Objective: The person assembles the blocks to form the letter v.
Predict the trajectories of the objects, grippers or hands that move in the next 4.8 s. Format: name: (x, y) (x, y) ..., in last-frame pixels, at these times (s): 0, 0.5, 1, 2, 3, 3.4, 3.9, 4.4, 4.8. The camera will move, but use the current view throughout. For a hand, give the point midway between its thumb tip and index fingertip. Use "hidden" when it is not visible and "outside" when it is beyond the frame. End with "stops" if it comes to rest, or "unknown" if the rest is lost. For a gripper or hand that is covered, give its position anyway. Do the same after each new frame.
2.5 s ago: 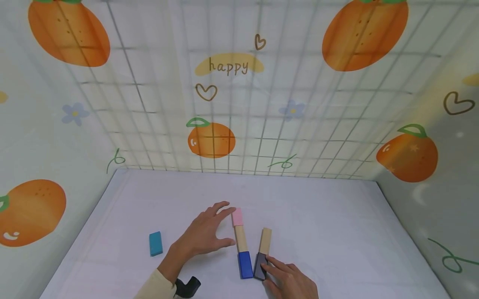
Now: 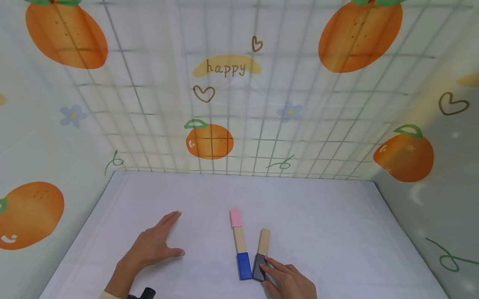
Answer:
teal block: (154, 244) (154, 244) (154, 244) (154, 244) (154, 243) (156, 243) (160, 240) (166, 236) (169, 233)
left hand: (201, 228) (193, 230) (186, 235) (180, 239) (178, 240) (180, 239) (183, 237) (188, 233) (193, 229)

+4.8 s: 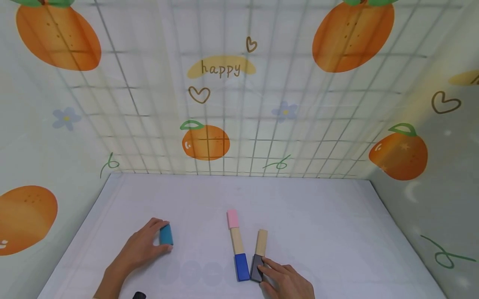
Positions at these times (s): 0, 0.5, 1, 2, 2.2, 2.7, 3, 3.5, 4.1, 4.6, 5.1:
teal block: (165, 235) (178, 230) (187, 225) (202, 221) (204, 221) (209, 219) (212, 218) (215, 217) (222, 216) (228, 216) (232, 215)
left hand: (190, 231) (201, 226) (209, 222) (223, 219) (225, 218) (230, 216) (233, 216) (236, 214) (243, 215) (248, 214) (252, 212)

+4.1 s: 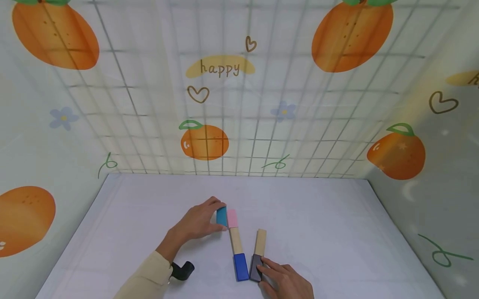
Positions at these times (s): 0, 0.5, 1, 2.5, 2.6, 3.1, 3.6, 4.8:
teal block: (222, 216) (227, 216) (231, 215) (244, 217) (245, 217) (250, 217) (254, 217) (260, 218)
left hand: (242, 214) (247, 214) (251, 212) (264, 215) (265, 215) (269, 215) (273, 216) (279, 216)

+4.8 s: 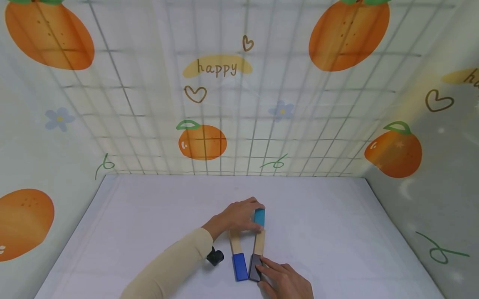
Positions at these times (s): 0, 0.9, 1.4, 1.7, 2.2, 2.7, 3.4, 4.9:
left hand: (278, 215) (281, 216) (280, 217) (280, 216) (280, 216) (280, 216) (276, 214) (258, 236)
right hand: (272, 271) (272, 271) (272, 271) (272, 271) (272, 271) (272, 271) (274, 268) (271, 241)

